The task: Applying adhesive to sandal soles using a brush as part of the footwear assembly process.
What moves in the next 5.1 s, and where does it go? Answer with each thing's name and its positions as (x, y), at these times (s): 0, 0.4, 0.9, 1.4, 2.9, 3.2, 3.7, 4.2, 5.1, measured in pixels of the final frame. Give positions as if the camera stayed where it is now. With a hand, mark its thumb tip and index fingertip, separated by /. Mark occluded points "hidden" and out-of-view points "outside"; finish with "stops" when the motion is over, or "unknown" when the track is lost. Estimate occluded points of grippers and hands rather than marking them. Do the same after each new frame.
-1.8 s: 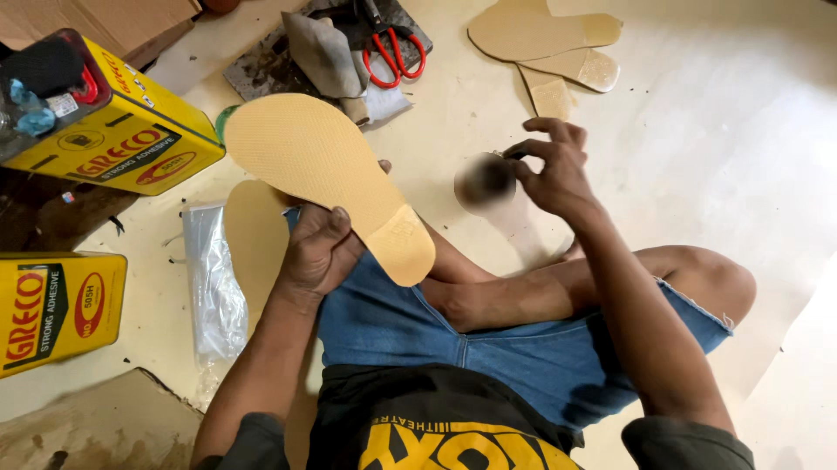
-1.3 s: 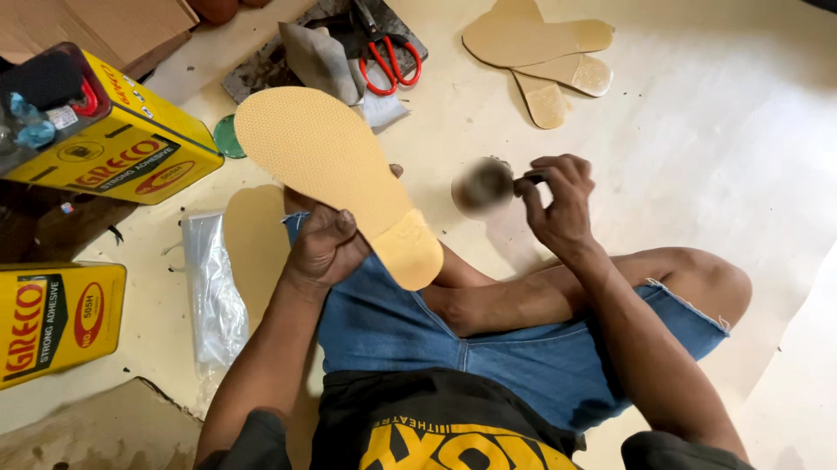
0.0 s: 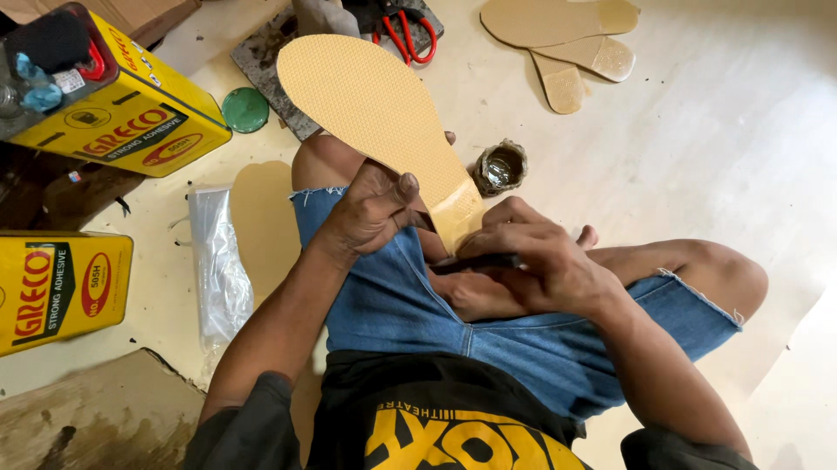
tan textured sandal sole: (388, 133) (395, 131) (408, 147) (408, 150) (351, 106) (337, 117) (349, 118) (350, 132) (330, 145)
black glue brush: (477, 262) (481, 262) (501, 260) (498, 210) (495, 220) (505, 228) (513, 210) (522, 182) (511, 170)
left hand: (411, 164)/(424, 149) (407, 157)/(416, 159) (393, 160)/(427, 127) (385, 153)/(427, 113) (361, 144)/(389, 92) (377, 163)/(387, 112) (384, 153)/(394, 169) (393, 158)/(407, 127) (365, 180)/(362, 140)
right hand: (479, 255)/(466, 250) (482, 259)/(469, 251) (512, 253)/(493, 263) (495, 218)/(488, 206) (500, 219)/(500, 217) (507, 223)/(508, 225) (507, 206)/(506, 199) (532, 175)/(517, 173) (501, 173)/(514, 179)

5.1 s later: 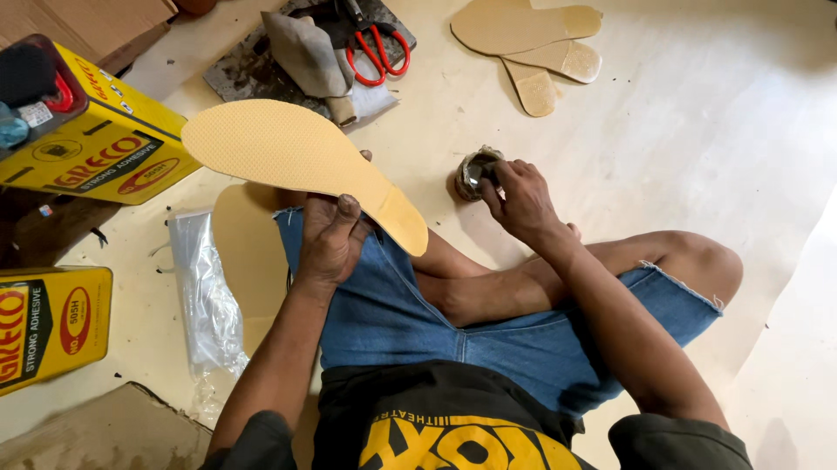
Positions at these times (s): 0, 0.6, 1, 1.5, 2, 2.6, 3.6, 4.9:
tan textured sandal sole: (311, 163) (344, 160) (357, 160) (358, 157) (354, 164) (331, 135) outside (520, 30)
black glue brush: (492, 175) (506, 199) (453, 262) (461, 280) (483, 258) (467, 226) (630, 102) (623, 102)
left hand: (348, 196)/(343, 156) (365, 192)/(373, 149) (388, 191)/(398, 152) (357, 173)/(386, 142) (331, 175)/(349, 124) (351, 158)/(370, 130) outside (428, 98)/(412, 86)
right hand: (482, 178)/(495, 184) (507, 196)/(499, 199) (458, 258)/(439, 260) (467, 283)/(446, 280) (480, 261)/(470, 259) (461, 233)/(457, 225) (639, 94)/(628, 109) (624, 99)/(618, 96)

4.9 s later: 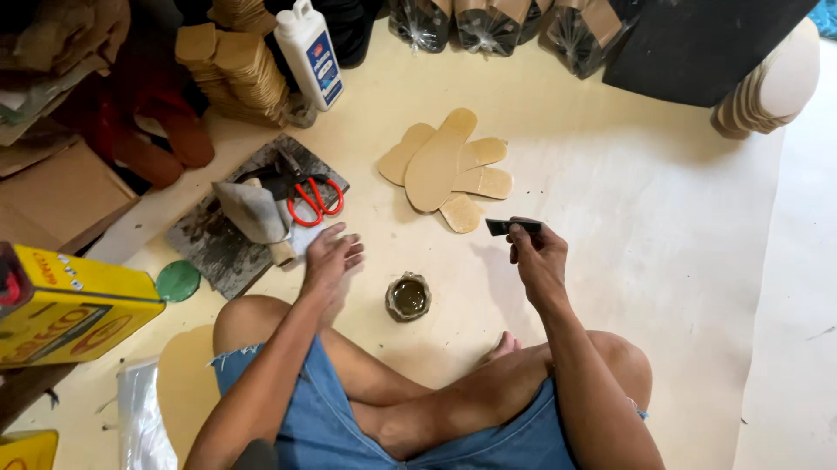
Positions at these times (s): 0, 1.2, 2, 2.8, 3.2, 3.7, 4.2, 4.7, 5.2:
tan textured sandal sole: (187, 398) (173, 449) (217, 327) (244, 345) (244, 350) (243, 353) (241, 354) (243, 352) (248, 348)
black glue brush: (514, 227) (402, 270) (419, 324) (337, 403) (335, 411) (344, 397) (346, 393) (340, 404) (348, 392)
left hand: (354, 236)/(343, 226) (145, 456)/(159, 439) (241, 379)/(244, 313) (290, 402)/(273, 328) (288, 411)/(266, 332) (284, 419)/(261, 334) (283, 421)/(260, 336) (287, 415)/(263, 331) (283, 411)/(263, 330)
right hand: (513, 225)/(509, 222) (401, 267)/(404, 269) (417, 324)/(418, 317) (331, 409)/(335, 398) (330, 407)/(336, 399) (337, 394)/(342, 389) (343, 392)/(347, 387) (337, 396)/(343, 395) (340, 400)/(343, 393)

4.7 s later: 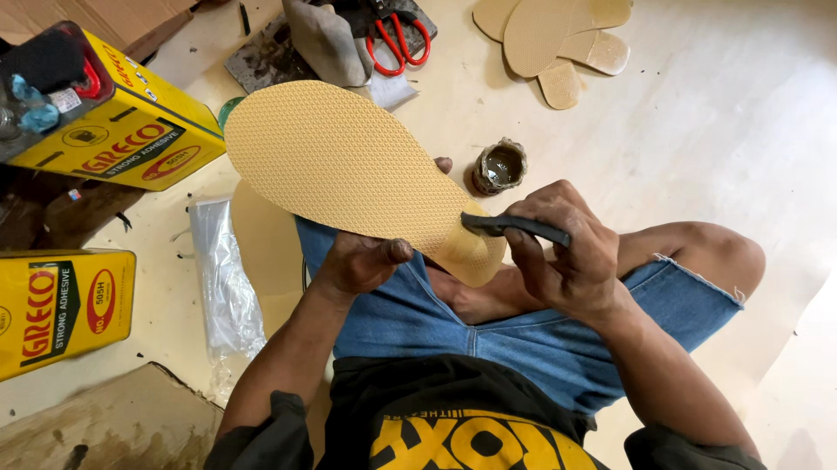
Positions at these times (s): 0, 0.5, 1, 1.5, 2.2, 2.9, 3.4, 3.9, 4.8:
tan textured sandal sole: (366, 176) (370, 174) (370, 170) (366, 169) (365, 169) (378, 161) (374, 152) (397, 167) (377, 159)
black glue brush: (515, 226) (526, 214) (504, 245) (489, 252) (507, 233) (527, 214) (488, 260) (508, 239) (503, 258)
left hand: (421, 242)/(402, 150) (417, 238)/(400, 150) (419, 236)/(409, 151) (423, 231)/(416, 153) (417, 224)/(410, 154) (384, 192)/(409, 148) (396, 189)/(409, 188) (384, 184)/(422, 163) (358, 173)/(373, 143)
right hand: (514, 216)/(518, 217) (517, 221)/(516, 216) (497, 237)/(500, 234) (487, 246)/(486, 239) (499, 230)/(498, 228) (526, 212)/(532, 214) (484, 253)/(475, 245) (501, 245)/(494, 234) (492, 252)/(496, 248)

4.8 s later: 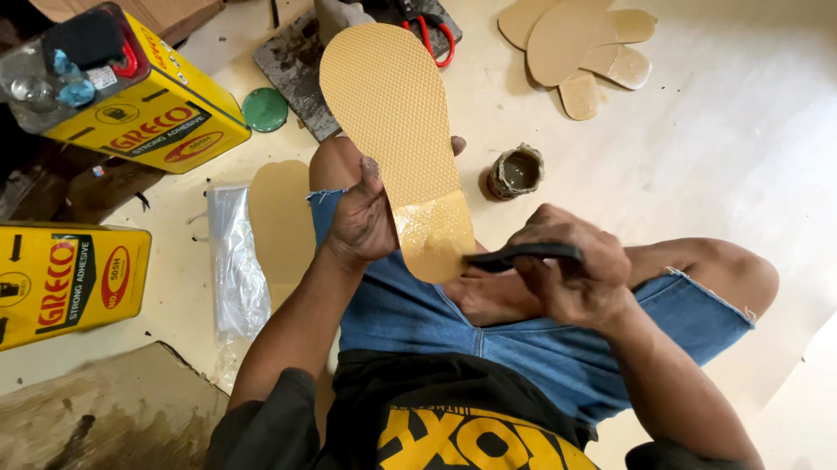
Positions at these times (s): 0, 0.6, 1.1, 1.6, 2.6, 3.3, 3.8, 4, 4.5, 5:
tan textured sandal sole: (403, 150) (393, 139) (384, 124) (396, 132) (389, 138) (371, 128) (330, 152) (335, 149) (351, 149) (386, 149)
black glue brush: (522, 253) (526, 219) (501, 241) (517, 184) (537, 254) (513, 219) (529, 165) (547, 166) (552, 182) (524, 180)
left hand: (383, 163)/(401, 134) (371, 152)/(396, 103) (380, 148)/(403, 111) (410, 170)/(439, 151) (372, 151)/(407, 106) (405, 152)/(425, 144) (391, 182)/(383, 141) (398, 178)/(384, 134) (396, 180)/(384, 134) (420, 193)/(410, 138)
right hand: (512, 247)/(515, 243) (517, 236)/(519, 227) (506, 237)/(510, 230) (522, 186)/(518, 174) (535, 245)/(541, 239) (526, 216)/(528, 216) (527, 169)/(534, 170) (536, 166)/(538, 160) (544, 183)/(547, 181) (525, 183)/(523, 177)

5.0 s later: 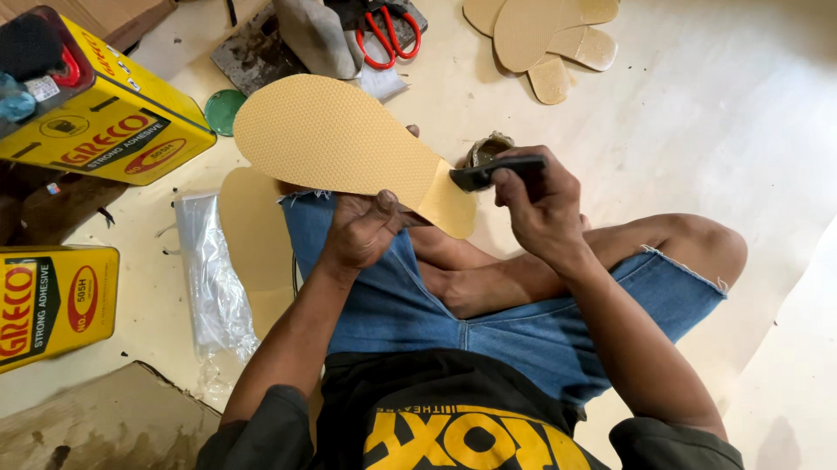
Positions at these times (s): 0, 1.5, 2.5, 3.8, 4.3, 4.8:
tan textured sandal sole: (356, 146) (356, 140) (354, 149) (332, 159) (326, 124) outside
black glue brush: (497, 170) (457, 235) (487, 248) (494, 183) (581, 148) (634, 119)
left hand: (394, 190)/(380, 134) (368, 169)/(389, 136) (329, 160)/(360, 117) (397, 173)/(396, 140) (342, 153)/(327, 121) outside
right hand: (499, 172)/(496, 167) (469, 243)/(451, 237) (488, 252)/(478, 244) (492, 187)/(496, 180) (584, 143)/(578, 144) (640, 112)/(636, 119)

